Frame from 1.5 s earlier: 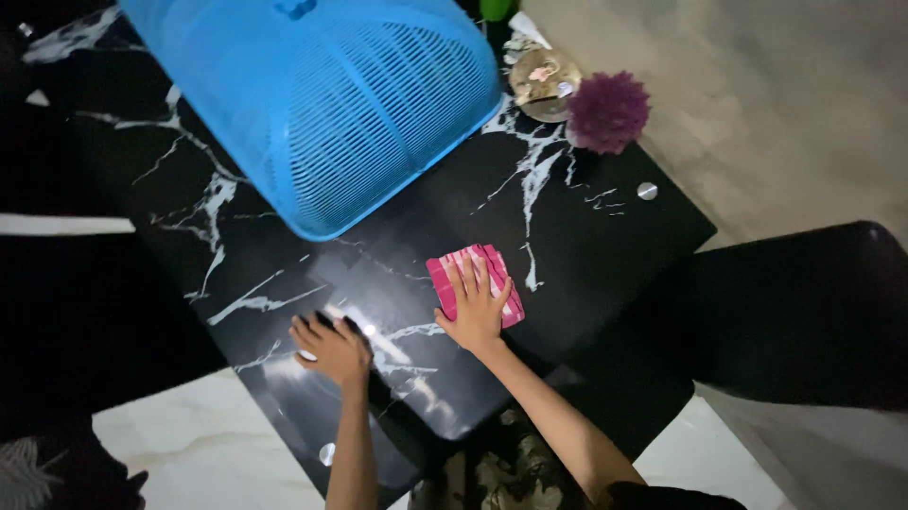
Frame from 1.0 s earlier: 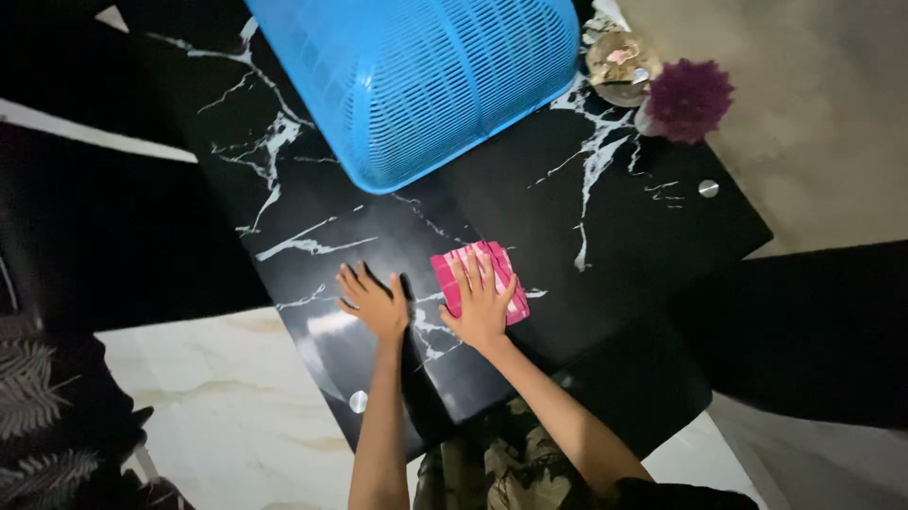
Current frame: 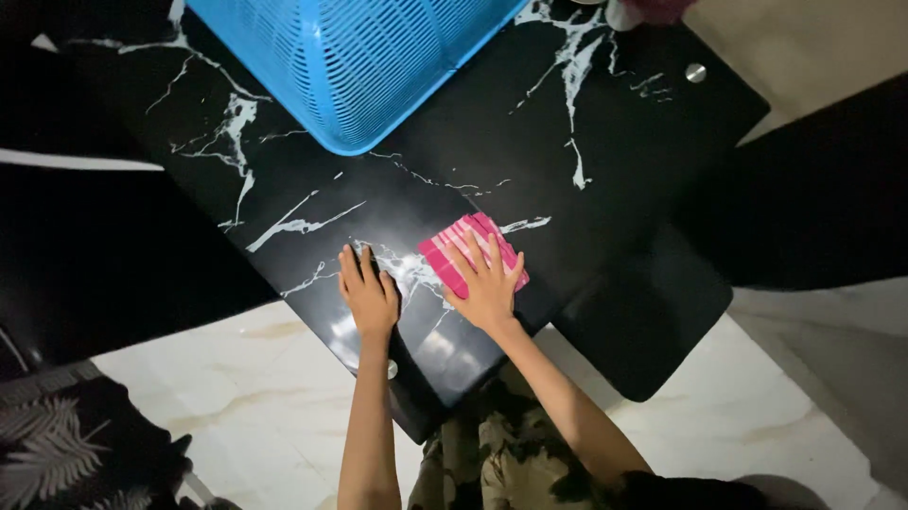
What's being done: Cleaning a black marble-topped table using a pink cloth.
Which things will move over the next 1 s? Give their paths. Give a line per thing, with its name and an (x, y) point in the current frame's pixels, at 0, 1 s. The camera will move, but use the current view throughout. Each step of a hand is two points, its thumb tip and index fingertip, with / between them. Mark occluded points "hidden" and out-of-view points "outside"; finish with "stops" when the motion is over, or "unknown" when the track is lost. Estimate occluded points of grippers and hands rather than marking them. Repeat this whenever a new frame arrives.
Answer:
pink checked cloth: (474, 258) (498, 250)
right hand: (446, 288)/(451, 244) (463, 275)/(483, 232)

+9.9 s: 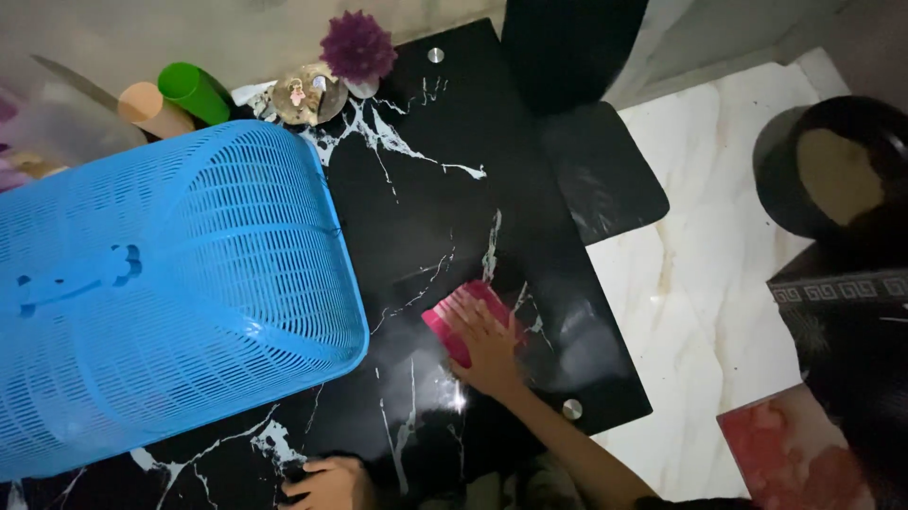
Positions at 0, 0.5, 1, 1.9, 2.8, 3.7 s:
pink checked cloth: (472, 322) (532, 325) (604, 342) (526, 400) (634, 355) (544, 317)
right hand: (451, 364)/(452, 311) (507, 362)/(519, 312) (553, 371)/(575, 324) (500, 428)/(511, 380) (596, 355)/(633, 329) (511, 341)/(524, 293)

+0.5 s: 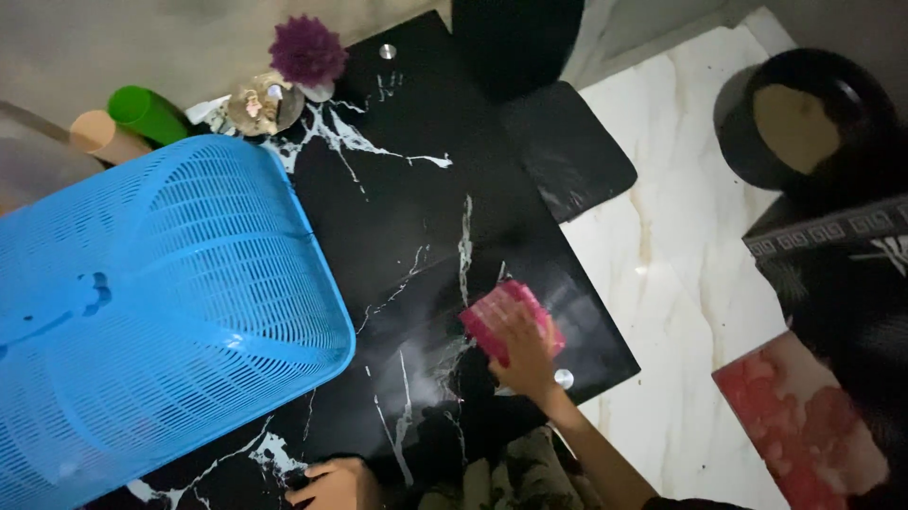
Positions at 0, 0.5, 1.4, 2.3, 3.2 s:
pink checked cloth: (511, 322) (583, 331) (511, 397) (613, 342) (521, 313)
right hand: (489, 360)/(496, 309) (536, 365)/(553, 316) (487, 427)/(494, 379) (577, 345)/(610, 316) (491, 339)/(500, 291)

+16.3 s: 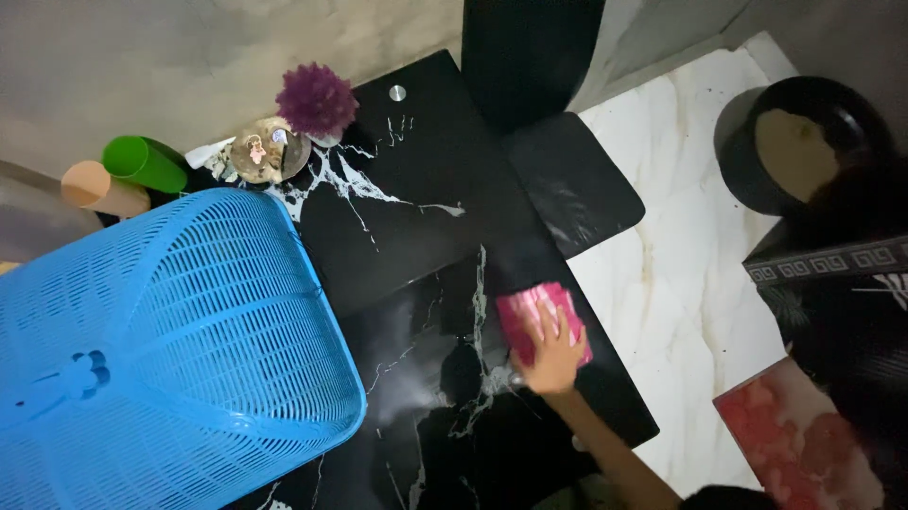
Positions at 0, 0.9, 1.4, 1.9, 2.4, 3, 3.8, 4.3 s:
pink checked cloth: (543, 326) (491, 278) (483, 280) (447, 339) (366, 443) (277, 490) outside outside
right hand: (512, 352)/(527, 309) (459, 300)/(465, 252) (458, 308)/(462, 259) (432, 382)/(418, 336) (374, 495)/(322, 472) outside outside outside

